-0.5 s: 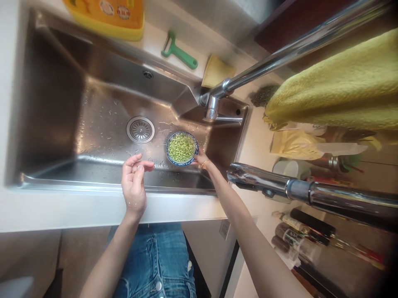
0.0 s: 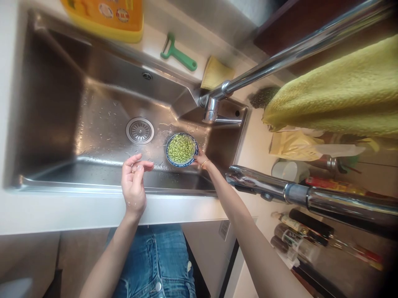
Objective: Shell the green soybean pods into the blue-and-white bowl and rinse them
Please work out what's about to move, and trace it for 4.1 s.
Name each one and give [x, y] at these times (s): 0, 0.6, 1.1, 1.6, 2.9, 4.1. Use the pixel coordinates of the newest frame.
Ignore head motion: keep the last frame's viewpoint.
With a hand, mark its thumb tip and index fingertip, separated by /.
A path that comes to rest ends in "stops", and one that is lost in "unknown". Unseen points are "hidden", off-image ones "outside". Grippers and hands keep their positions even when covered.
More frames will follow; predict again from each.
blue-and-white bowl of green soybeans: hidden [181, 150] [181, 150] [181, 150] [181, 150] [175, 158]
left hand: [142, 165]/[140, 157] [144, 165]/[142, 157] [139, 165]/[138, 157] [140, 160]/[141, 153] [144, 158]/[145, 152] [145, 154]/[145, 149]

